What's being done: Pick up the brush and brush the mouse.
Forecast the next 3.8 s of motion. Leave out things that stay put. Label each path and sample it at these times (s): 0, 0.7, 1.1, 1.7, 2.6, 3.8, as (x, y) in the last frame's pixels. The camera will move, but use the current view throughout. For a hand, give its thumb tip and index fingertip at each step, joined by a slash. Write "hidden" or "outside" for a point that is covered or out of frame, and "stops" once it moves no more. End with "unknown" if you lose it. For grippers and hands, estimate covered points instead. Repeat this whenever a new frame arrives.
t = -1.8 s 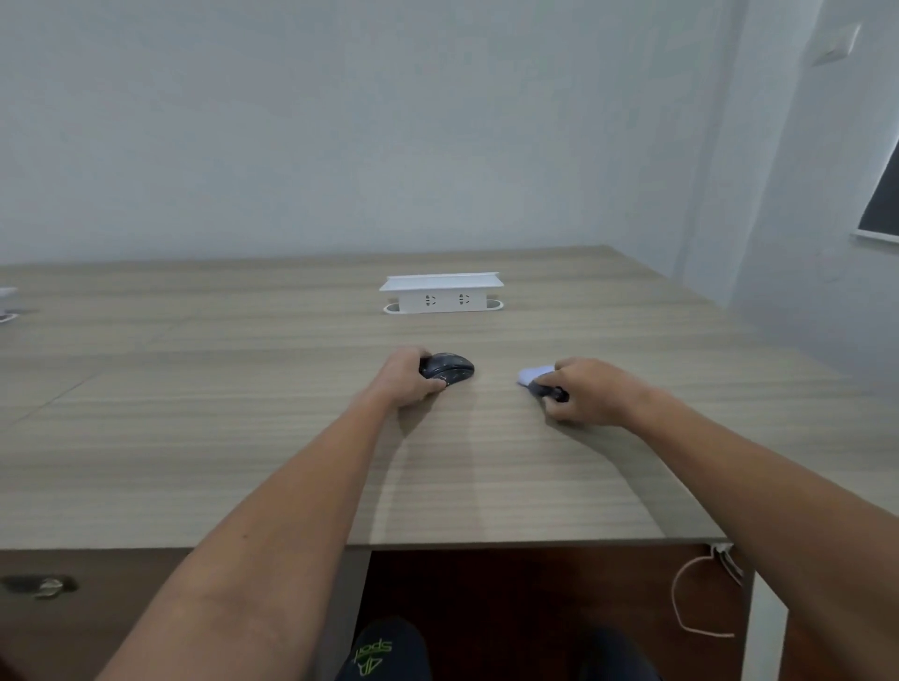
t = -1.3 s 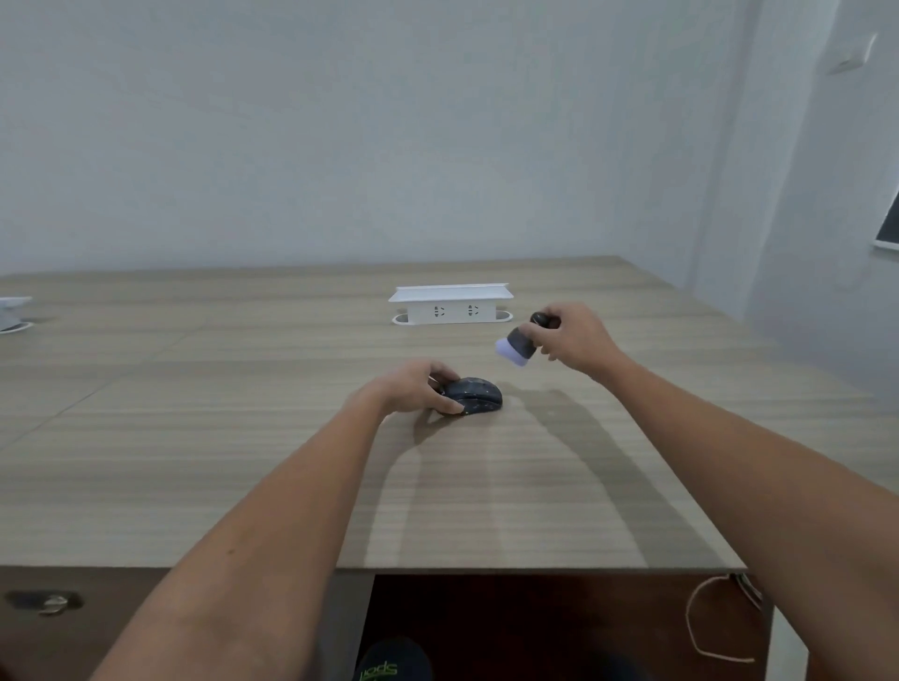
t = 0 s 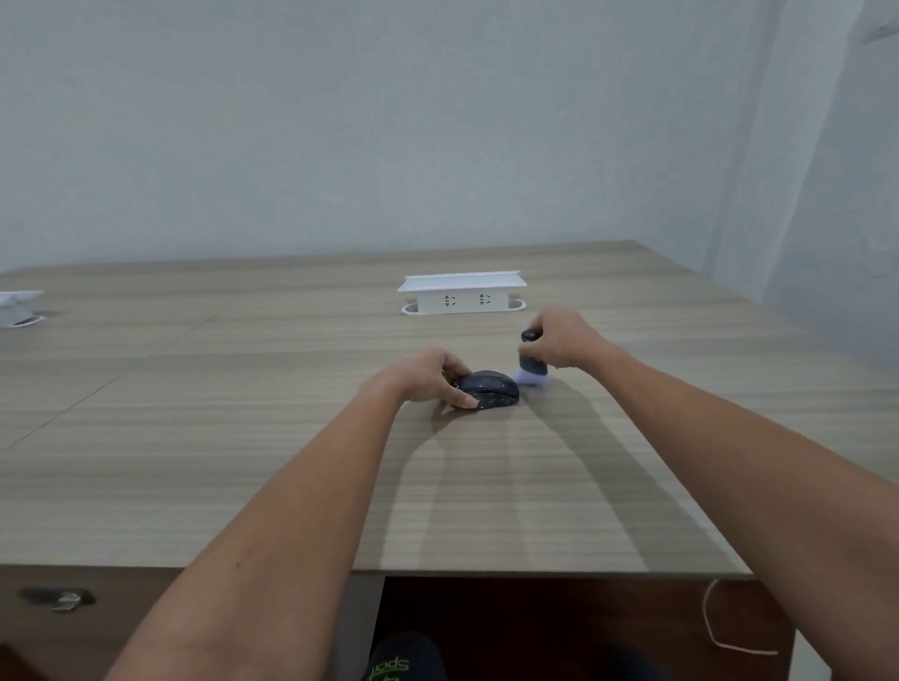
black-handled brush with pale bristles: (532, 359) (511, 348) (527, 364) stops
left hand: (474, 408)/(472, 389) (475, 409)/(471, 390) (478, 407)/(473, 392) (485, 405)/(469, 397) (485, 404)/(469, 397) (476, 378)/(476, 376)

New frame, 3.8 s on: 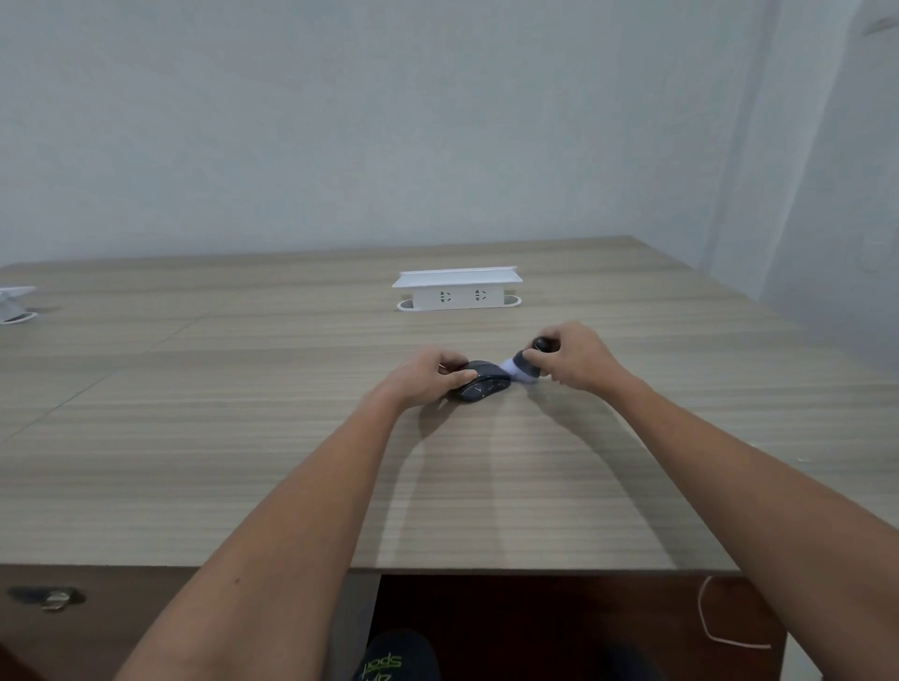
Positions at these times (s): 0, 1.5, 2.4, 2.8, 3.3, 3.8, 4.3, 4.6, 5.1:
black-handled brush with pale bristles: (527, 362) (527, 361) (518, 365) (512, 361) (512, 362) (501, 361) (517, 358) stops
left hand: (470, 374)/(471, 372) (470, 367)/(470, 373) (468, 364)/(469, 371) (468, 363)/(468, 370) (468, 361)/(469, 369) (468, 361)/(469, 367) (468, 362)/(470, 366) (467, 361)/(470, 365) (473, 351)/(468, 362)
right hand: (530, 352)/(536, 363) (527, 356)/(534, 367) (523, 354)/(525, 366) (519, 348)/(514, 357) (518, 352)/(515, 362) (512, 349)/(507, 359) (529, 351)/(523, 358) stops

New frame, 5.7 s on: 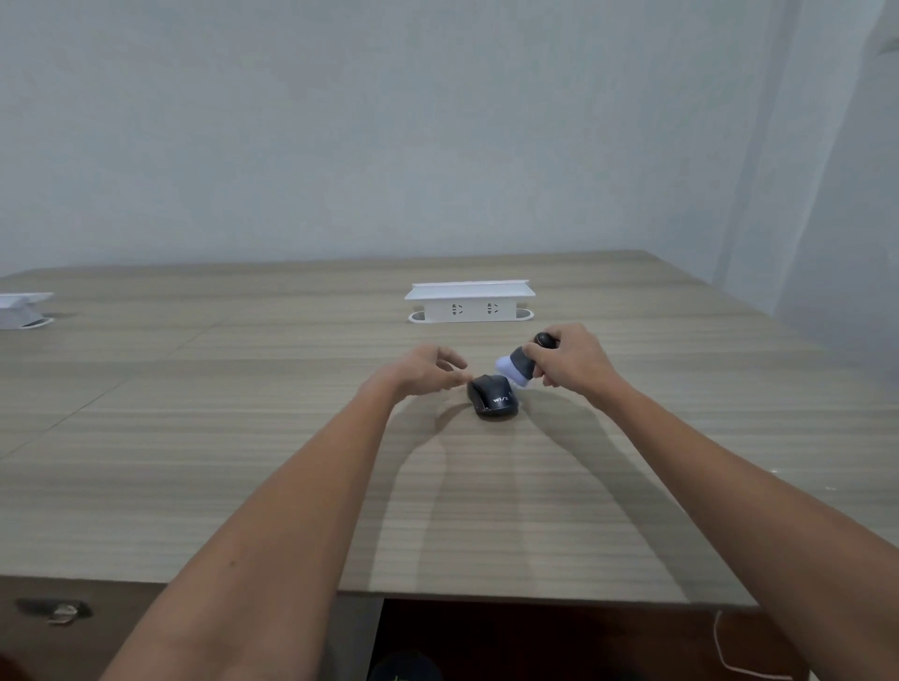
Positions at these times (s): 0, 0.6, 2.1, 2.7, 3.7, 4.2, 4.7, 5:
black-handled brush with pale bristles: (524, 361) (539, 383) (529, 378) (514, 375) (510, 379) (523, 370) (536, 383) (531, 384)
left hand: (470, 377)/(465, 370) (476, 393)/(492, 376) (480, 413)/(476, 387) (483, 410)/(480, 384) (489, 417)/(476, 396) (490, 414)/(472, 391) (478, 385)/(487, 375) (476, 383)/(485, 375)
right hand: (537, 353)/(541, 363) (545, 370)/(540, 378) (537, 371)/(534, 383) (526, 360)/(527, 376) (518, 371)/(511, 378) (529, 362)/(523, 365) (538, 375)/(533, 379) (531, 379)/(526, 382)

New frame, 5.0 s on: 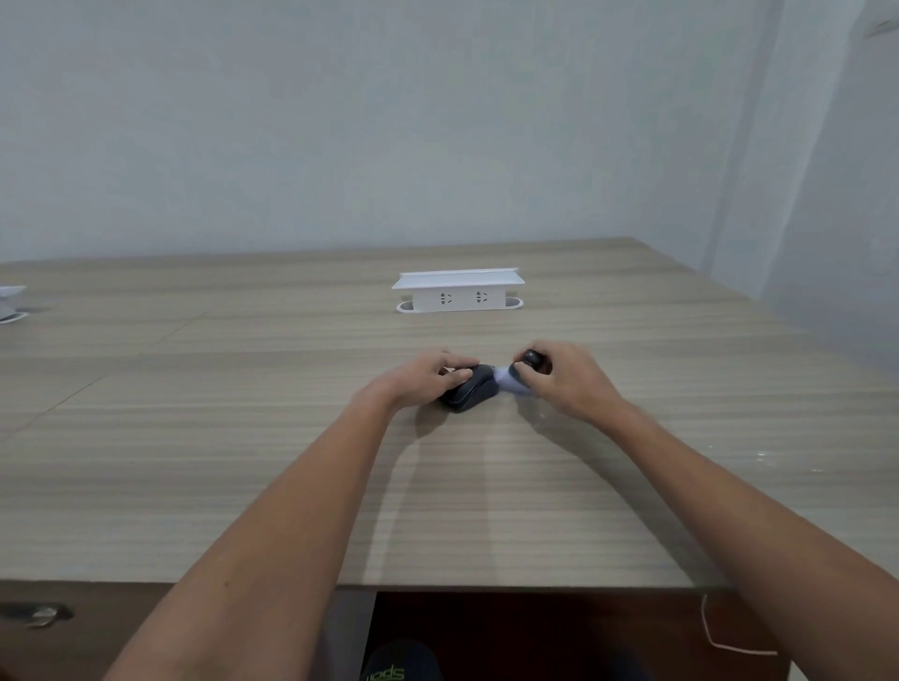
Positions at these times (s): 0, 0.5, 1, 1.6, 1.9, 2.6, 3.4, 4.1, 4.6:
black-handled brush with pale bristles: (521, 372) (494, 386) (518, 368) (499, 380) (497, 381) (510, 372) (511, 366) (502, 382) (515, 379)
right hand: (520, 367)/(516, 370) (501, 376)/(496, 382) (517, 360)/(513, 365) (503, 369)/(500, 376) (502, 368)/(499, 376) (516, 362)/(518, 376) (511, 361)/(508, 365) (500, 382)/(498, 381) (513, 375)/(513, 376)

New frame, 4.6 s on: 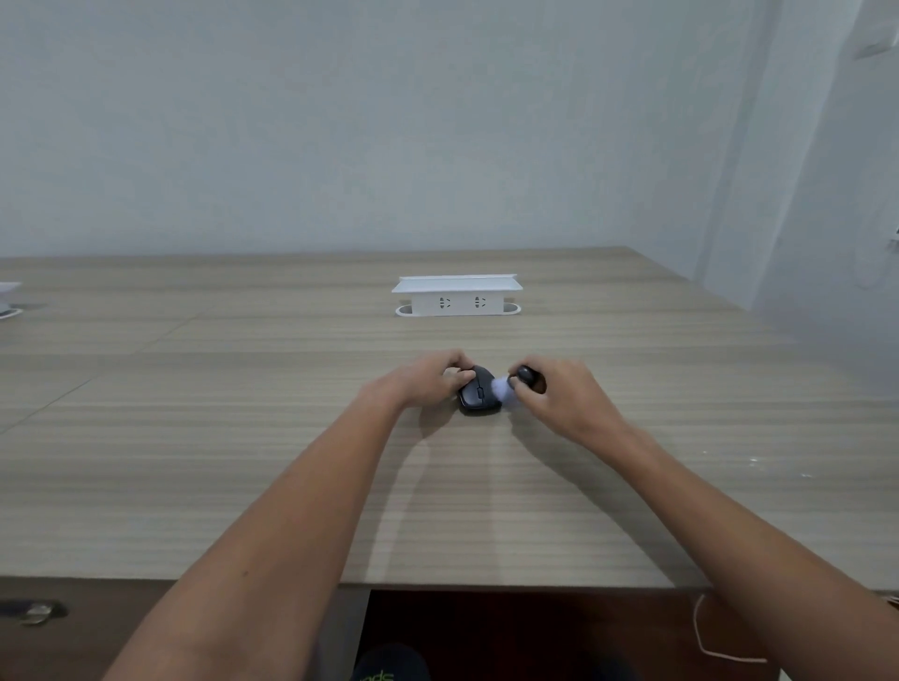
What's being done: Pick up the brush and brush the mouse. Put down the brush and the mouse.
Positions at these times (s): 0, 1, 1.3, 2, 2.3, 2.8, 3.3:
black computer mouse: (479, 392) (473, 397) (474, 396) (457, 399) (458, 397) (468, 399) (472, 403)
black-handled brush with pale bristles: (514, 383) (505, 388) (517, 379) (496, 389) (501, 387) (533, 380) (550, 396)
left hand: (467, 373)/(467, 374) (465, 380)/(467, 378) (467, 380)/(465, 379) (462, 383)/(454, 395) (458, 378)/(442, 402) (464, 381)/(454, 405) (464, 378)/(459, 389)
right hand: (513, 379)/(512, 381) (513, 378)/(506, 384) (527, 371)/(520, 377) (504, 380)/(495, 385) (504, 379)/(498, 383) (532, 383)/(526, 377) (541, 422)/(532, 405)

